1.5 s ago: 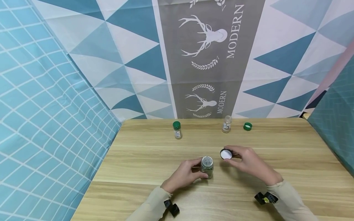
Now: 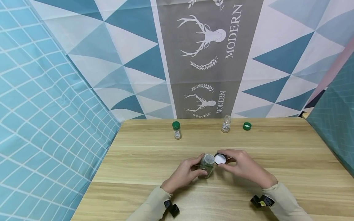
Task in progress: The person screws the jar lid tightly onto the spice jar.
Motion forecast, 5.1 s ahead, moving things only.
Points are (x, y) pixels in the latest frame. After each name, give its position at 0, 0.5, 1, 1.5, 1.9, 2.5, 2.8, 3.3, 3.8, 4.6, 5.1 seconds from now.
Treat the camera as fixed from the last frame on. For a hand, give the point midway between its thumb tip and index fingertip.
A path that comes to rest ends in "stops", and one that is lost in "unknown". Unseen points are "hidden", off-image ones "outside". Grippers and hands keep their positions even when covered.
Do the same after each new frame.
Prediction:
black jar lid: (220, 159) (221, 158) (221, 157) (217, 156) (214, 158) (212, 159) stops
right hand: (216, 160) (216, 160) (215, 159) (211, 158) (207, 160) (206, 162) (205, 163) (205, 164) (207, 166) (207, 161) (208, 163)

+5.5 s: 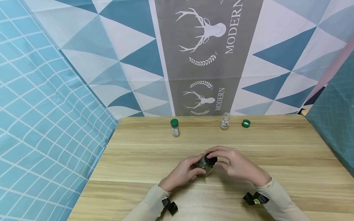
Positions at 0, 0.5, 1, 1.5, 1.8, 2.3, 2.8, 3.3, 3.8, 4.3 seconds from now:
right hand: (209, 162) (208, 162) (207, 162) (207, 162) (207, 161) (207, 162) (207, 154) (204, 162) stops

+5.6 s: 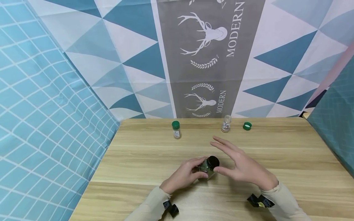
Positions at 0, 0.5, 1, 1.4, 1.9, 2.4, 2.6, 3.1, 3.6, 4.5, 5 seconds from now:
right hand: (210, 157) (206, 163) (208, 163) (208, 164) (209, 165) (209, 164) (208, 164) stops

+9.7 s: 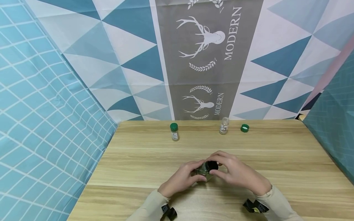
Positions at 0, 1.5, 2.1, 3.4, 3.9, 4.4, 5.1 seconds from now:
right hand: (205, 167) (206, 170) (206, 169) (206, 167) (209, 161) (204, 173) (205, 170)

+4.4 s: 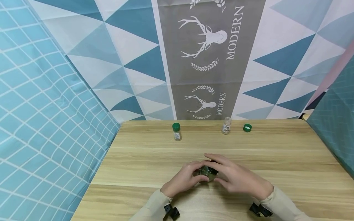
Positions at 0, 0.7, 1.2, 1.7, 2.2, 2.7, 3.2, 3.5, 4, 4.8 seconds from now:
right hand: (206, 173) (207, 170) (207, 169) (207, 168) (215, 155) (208, 169) (209, 170) (207, 169) stops

